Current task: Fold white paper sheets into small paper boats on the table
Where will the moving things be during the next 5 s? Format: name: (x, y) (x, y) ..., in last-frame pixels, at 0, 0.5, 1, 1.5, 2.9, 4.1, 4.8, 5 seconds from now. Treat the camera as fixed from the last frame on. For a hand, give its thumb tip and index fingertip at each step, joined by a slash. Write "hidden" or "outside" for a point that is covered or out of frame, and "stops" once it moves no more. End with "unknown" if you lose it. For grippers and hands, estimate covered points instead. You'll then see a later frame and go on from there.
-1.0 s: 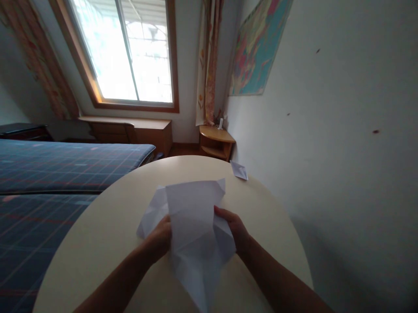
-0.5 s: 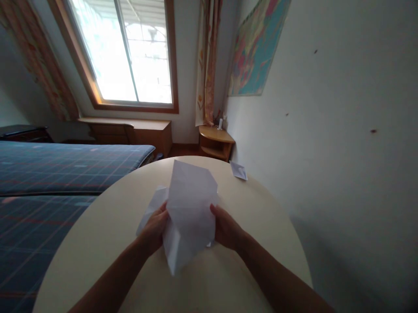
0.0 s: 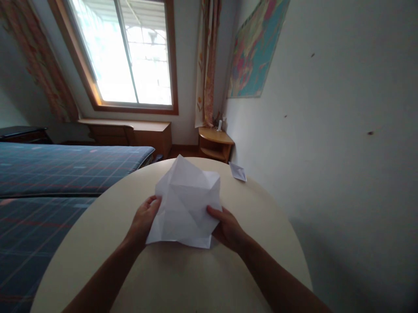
creased white paper sheet: (185, 204) (183, 212) stops
folded white paper sheet: (238, 172) (238, 172) (238, 172) (236, 171) (186, 202) (204, 207) (188, 204) (189, 197)
right hand: (206, 207)/(198, 204) (212, 210)/(219, 224) (209, 220)/(220, 230) (241, 177)/(241, 177) (207, 196)/(202, 197) (225, 184)/(223, 187) (209, 198)/(205, 197) (217, 188)/(215, 191)

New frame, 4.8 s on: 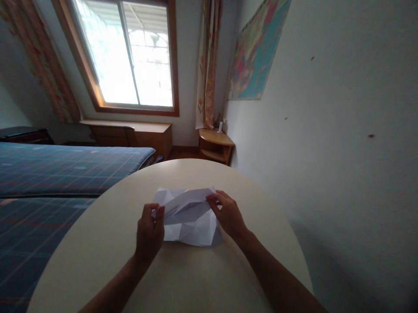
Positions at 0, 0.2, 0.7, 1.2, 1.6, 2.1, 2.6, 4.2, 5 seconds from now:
folded white paper sheet: (186, 206) (187, 199) (194, 209) (193, 222) (189, 213) (187, 211) (191, 217) (148, 212) (126, 198)
stack of creased white paper sheets: (183, 228) (183, 228) (183, 228) (183, 228) (183, 228) (183, 228) (183, 228) (150, 215) (127, 202)
left hand: (162, 206)/(159, 210) (161, 199)/(159, 206) (159, 198)/(160, 204) unknown
right hand: (208, 200)/(204, 199) (217, 190)/(215, 193) (227, 188)/(223, 189) (212, 195)/(198, 205) (215, 194)/(196, 195) (221, 190)/(215, 195) (216, 200)/(216, 194) (182, 265)/(169, 254) (200, 213)/(202, 198)

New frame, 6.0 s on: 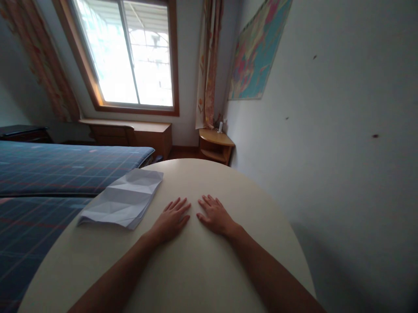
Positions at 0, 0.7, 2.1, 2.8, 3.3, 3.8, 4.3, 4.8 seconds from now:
folded white paper sheet: (123, 198) (123, 198) (125, 195) (127, 192) (183, 204) (201, 224) stops
left hand: (188, 217)/(191, 205) (162, 200)/(159, 190) (143, 199)/(144, 202) (149, 194)/(148, 198) (191, 220)/(194, 221) (195, 219)/(196, 210) (192, 219)/(191, 204) (192, 218)/(190, 203)

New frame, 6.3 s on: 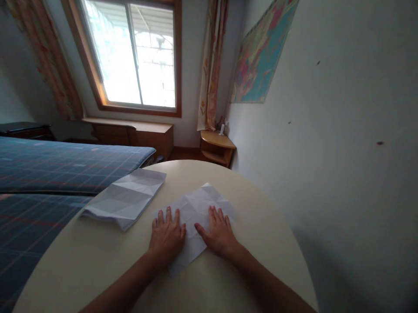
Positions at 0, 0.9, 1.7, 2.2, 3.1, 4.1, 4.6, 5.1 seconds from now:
folded white paper sheet: (192, 224) (192, 236) (192, 234) (194, 231) (195, 217) (199, 221) (194, 225) (192, 226)
left hand: (182, 225)/(178, 210) (179, 226)/(182, 203) (180, 225)/(184, 216) (181, 219)/(183, 221) (173, 201)/(169, 203) (184, 221)/(186, 206) (188, 226)/(191, 212) (180, 221)/(178, 208)
right hand: (197, 223)/(210, 206) (204, 232)/(198, 210) (206, 237)/(199, 217) (206, 225)/(202, 226) (214, 204)/(212, 204) (213, 205)/(216, 199) (200, 215)/(195, 203) (200, 218)/(204, 203)

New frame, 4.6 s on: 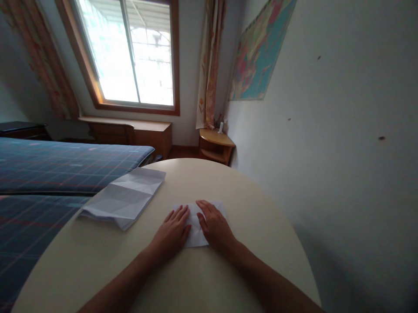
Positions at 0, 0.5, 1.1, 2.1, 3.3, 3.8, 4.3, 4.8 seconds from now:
folded white paper sheet: (195, 223) (193, 225) (195, 226) (190, 232) (205, 232) (201, 227) (199, 221) (196, 210)
left hand: (188, 225)/(191, 211) (180, 220)/(178, 207) (190, 225)/(191, 210) (188, 224)/(193, 211) (203, 274)/(211, 227) (202, 264)/(205, 226) (196, 254)/(202, 228) (187, 224)/(194, 220)
right hand: (200, 213)/(195, 201) (201, 217)/(204, 202) (198, 225)/(202, 206) (196, 231)/(195, 210) (200, 216)/(195, 206) (206, 212)/(202, 201) (207, 216)/(204, 204) (203, 225)/(203, 226)

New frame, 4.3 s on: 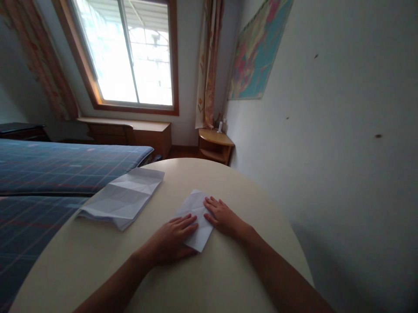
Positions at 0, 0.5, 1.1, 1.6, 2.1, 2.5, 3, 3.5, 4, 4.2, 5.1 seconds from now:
folded white paper sheet: (197, 220) (194, 209) (193, 209) (193, 208) (195, 205) (198, 205) (197, 213) stops
left hand: (194, 253)/(200, 227) (185, 223)/(192, 219) (183, 217)/(181, 219) (179, 215)/(181, 210) (193, 229)/(193, 214) (183, 221)/(187, 209) (184, 221)/(186, 206) (187, 220)/(188, 205) (188, 221)/(185, 205) (189, 221)/(186, 205) (191, 223)/(193, 209)
right hand: (205, 215)/(202, 203) (201, 224)/(201, 225) (200, 222)/(203, 222) (200, 220)/(203, 221) (202, 217)/(201, 213) (192, 232)/(187, 214) (187, 227)/(185, 210) (188, 226)/(186, 208) (201, 210)/(204, 197) (194, 219)/(191, 204) (199, 217)/(199, 202)

